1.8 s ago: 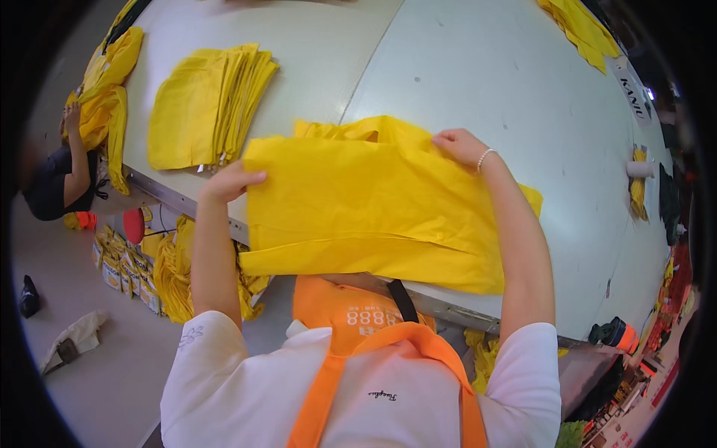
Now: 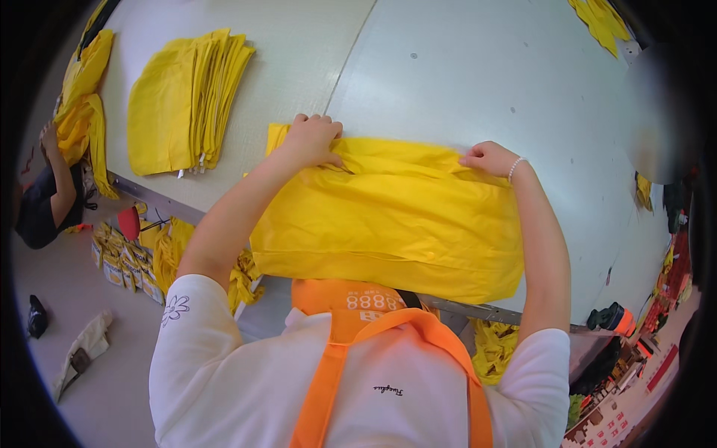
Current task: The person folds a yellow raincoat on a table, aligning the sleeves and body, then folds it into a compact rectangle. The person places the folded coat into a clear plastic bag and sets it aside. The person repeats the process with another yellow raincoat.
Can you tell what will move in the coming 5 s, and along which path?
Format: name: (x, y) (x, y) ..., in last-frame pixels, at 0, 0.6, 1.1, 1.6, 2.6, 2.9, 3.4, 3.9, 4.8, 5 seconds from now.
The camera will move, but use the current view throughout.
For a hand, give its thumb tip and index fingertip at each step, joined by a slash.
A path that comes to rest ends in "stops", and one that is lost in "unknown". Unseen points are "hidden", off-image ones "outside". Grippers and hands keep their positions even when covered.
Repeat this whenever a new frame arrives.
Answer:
yellow raincoat: (387, 218) (371, 221) (390, 219) (401, 201) (373, 199) (372, 198) (367, 199) (359, 207) (359, 205) (354, 209)
left hand: (338, 164)/(334, 138) (291, 133)/(281, 117) (262, 211)/(255, 210) (243, 155)/(233, 154) (226, 216)/(253, 205) (219, 185)/(255, 178) (277, 230)/(288, 218) (285, 222)/(295, 209) (278, 222)/(287, 206) (269, 217)/(278, 198)
right hand: (461, 161)/(472, 165) (436, 198)/(442, 185) (538, 234)/(533, 227) (529, 233)/(533, 231) (326, 208)/(344, 167) (329, 204)/(333, 168) (357, 126)/(359, 111) (338, 125)/(314, 105) (323, 125)/(330, 117) (314, 128)/(322, 122)

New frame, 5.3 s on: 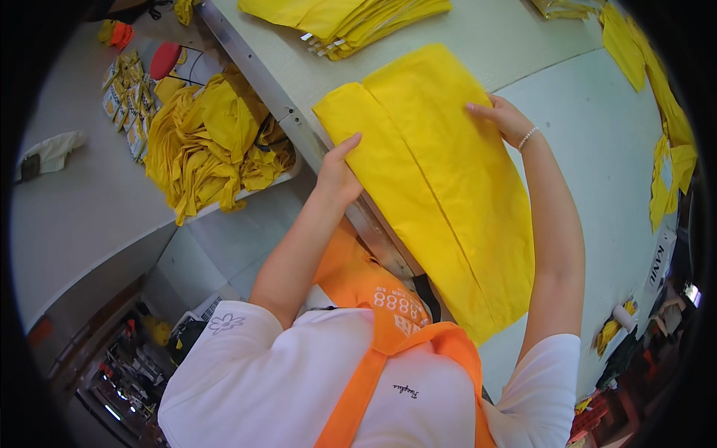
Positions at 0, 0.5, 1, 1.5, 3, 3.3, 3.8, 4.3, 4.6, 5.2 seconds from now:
yellow raincoat: (437, 185) (442, 195) (471, 219) (455, 191) (480, 194) (476, 218) (474, 223) (473, 226) (479, 228) (469, 219)
left hand: (361, 138)/(372, 127) (361, 150)/(332, 127) (384, 208)/(382, 190) (383, 129)/(373, 118) (397, 116)/(392, 83) (403, 135)/(406, 94) unknown
right hand: (467, 106)/(464, 98) (479, 124)/(464, 95) (506, 154)/(507, 144) (466, 89)/(475, 79) (515, 181)/(544, 171) (525, 268)/(542, 266) (529, 300)/(532, 297) (502, 328)/(510, 321) (480, 339)/(496, 324) (504, 333)/(508, 324)

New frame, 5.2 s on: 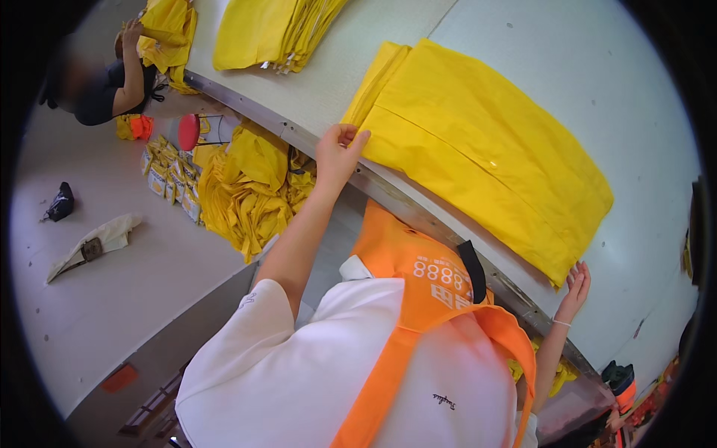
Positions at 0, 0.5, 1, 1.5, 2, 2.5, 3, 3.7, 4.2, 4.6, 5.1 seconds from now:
yellow raincoat: (482, 151) (485, 141) (490, 148) (453, 139) (478, 145) (471, 170) (461, 186) (476, 173) (499, 139) (492, 140) (489, 147)
left hand: (367, 135)/(354, 125) (349, 140)/(353, 131) (535, 181)/(537, 134) (489, 154)/(496, 142) (470, 158)/(486, 167) (427, 203)/(421, 186) (430, 210)/(420, 192) (447, 88)/(443, 95) (421, 178)/(432, 169) (458, 206)/(481, 180) (452, 94)/(442, 94)
right hand: (579, 274)/(581, 263) (551, 201)/(567, 182) (583, 233)/(577, 227) (472, 87)/(481, 79) (529, 160)/(531, 161) (509, 202)/(525, 198) (387, 95)/(405, 100) (545, 130)/(534, 128) (545, 213)/(544, 203) (556, 128)/(564, 127) (530, 133)/(558, 129)

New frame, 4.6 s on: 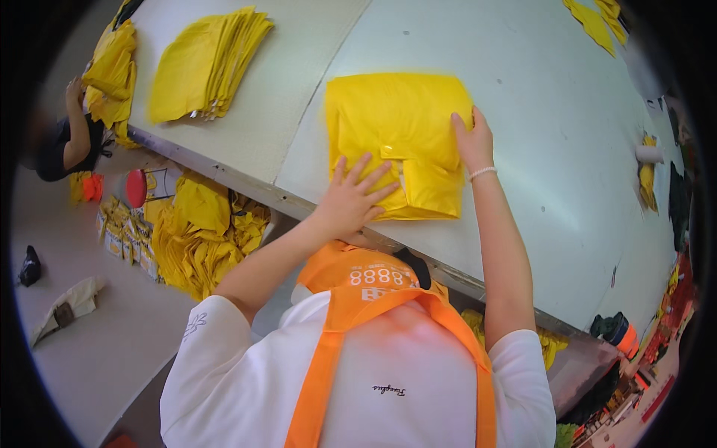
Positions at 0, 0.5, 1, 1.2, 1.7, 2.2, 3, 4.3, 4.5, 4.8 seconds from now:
yellow raincoat: (399, 143) (399, 151) (398, 158) (386, 186) (365, 115) (335, 104) (490, 232) (382, 210) (388, 204) (397, 199)
yellow and clear plastic bag: (185, 69) (185, 69) (185, 69) (185, 69) (185, 69) (185, 69) (363, 126) (405, 131) (401, 125) (423, 122)
left hand: (379, 211)/(393, 181) (355, 111)/(348, 114) (359, 192)/(339, 177) (344, 218)/(329, 209) (345, 156)/(327, 138) (239, 84)/(232, 78) (380, 191)/(384, 167) (385, 154)/(384, 153) (342, 147)/(348, 121) (354, 187)/(358, 171)
right hand: (460, 115)/(470, 112) (435, 127)/(465, 116) (421, 174)/(464, 162) (408, 213)/(458, 192) (346, 145)/(366, 115) (330, 160)/(339, 113) (478, 255)/(493, 240) (402, 259)/(404, 223) (402, 239)/(410, 209) (404, 230)/(416, 204)

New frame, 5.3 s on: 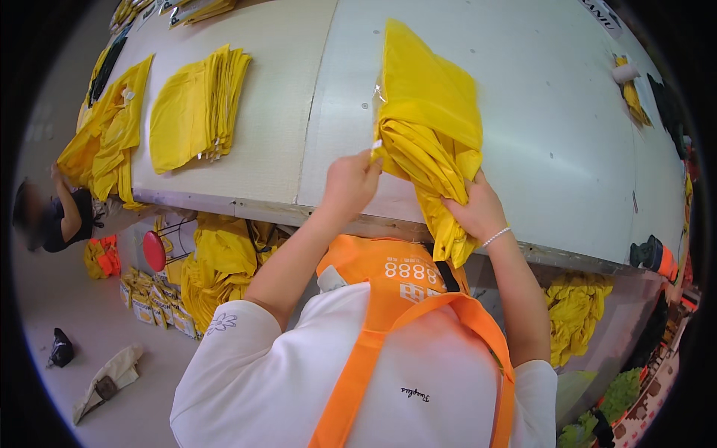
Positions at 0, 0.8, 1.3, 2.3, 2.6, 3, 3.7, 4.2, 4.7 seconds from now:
yellow raincoat: (437, 174) (433, 194) (455, 193) (406, 120) (421, 123) (430, 111) (463, 113) (486, 164) (490, 155)
yellow and clear plastic bag: (428, 90) (396, 130) (471, 126) (404, 81) (409, 83) (411, 81) (414, 95) (436, 127) (445, 122)
left hand: (382, 168)/(379, 173) (460, 190)/(463, 179) (403, 200)/(417, 170) (402, 166)/(403, 156) (432, 179)/(442, 142) (425, 143)/(465, 116) (444, 144)/(458, 127) (456, 188)/(465, 181) (474, 179)/(478, 170)
right hand: (446, 195)/(451, 173) (425, 188)/(431, 174) (476, 148)/(484, 134) (442, 183)/(440, 176) (434, 175)/(428, 160) (438, 162)/(433, 153) (469, 155)/(470, 151) (507, 184)/(520, 180) (452, 214)/(450, 207)

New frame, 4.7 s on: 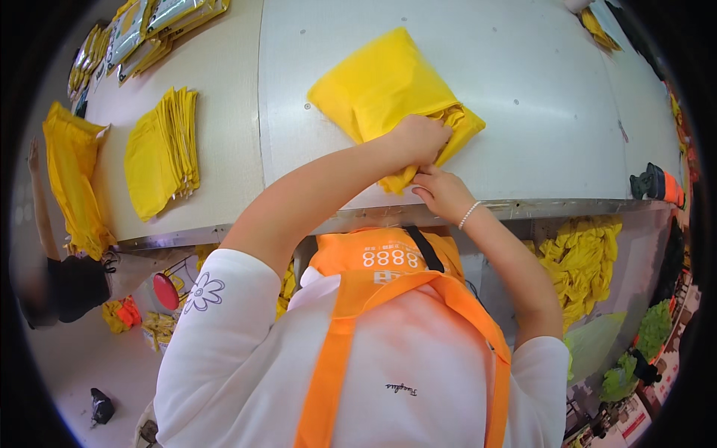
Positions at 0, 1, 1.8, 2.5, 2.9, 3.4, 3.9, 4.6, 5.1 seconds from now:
yellow raincoat: (446, 119) (456, 171) (445, 150) (441, 159) (450, 161) (442, 162) (421, 121) (427, 128) (427, 124)
yellow and clear plastic bag: (390, 99) (406, 141) (402, 147) (402, 150) (404, 152) (388, 151) (376, 153) stops
left hand: (434, 148)/(438, 138) (464, 164)/(474, 136) (405, 123)/(399, 94) (415, 129)/(398, 96) (450, 150)/(450, 112) (446, 187)/(450, 148) (441, 175)/(437, 133) (425, 142)/(424, 139) (430, 160)/(433, 152)
right hand: (419, 189)/(416, 183) (459, 208)/(459, 206) (445, 157)/(452, 148) (446, 145)/(446, 139) (462, 160)/(473, 148) (461, 165)/(462, 170) (453, 183)/(453, 182) (444, 162)/(444, 152) (440, 165)/(444, 151)

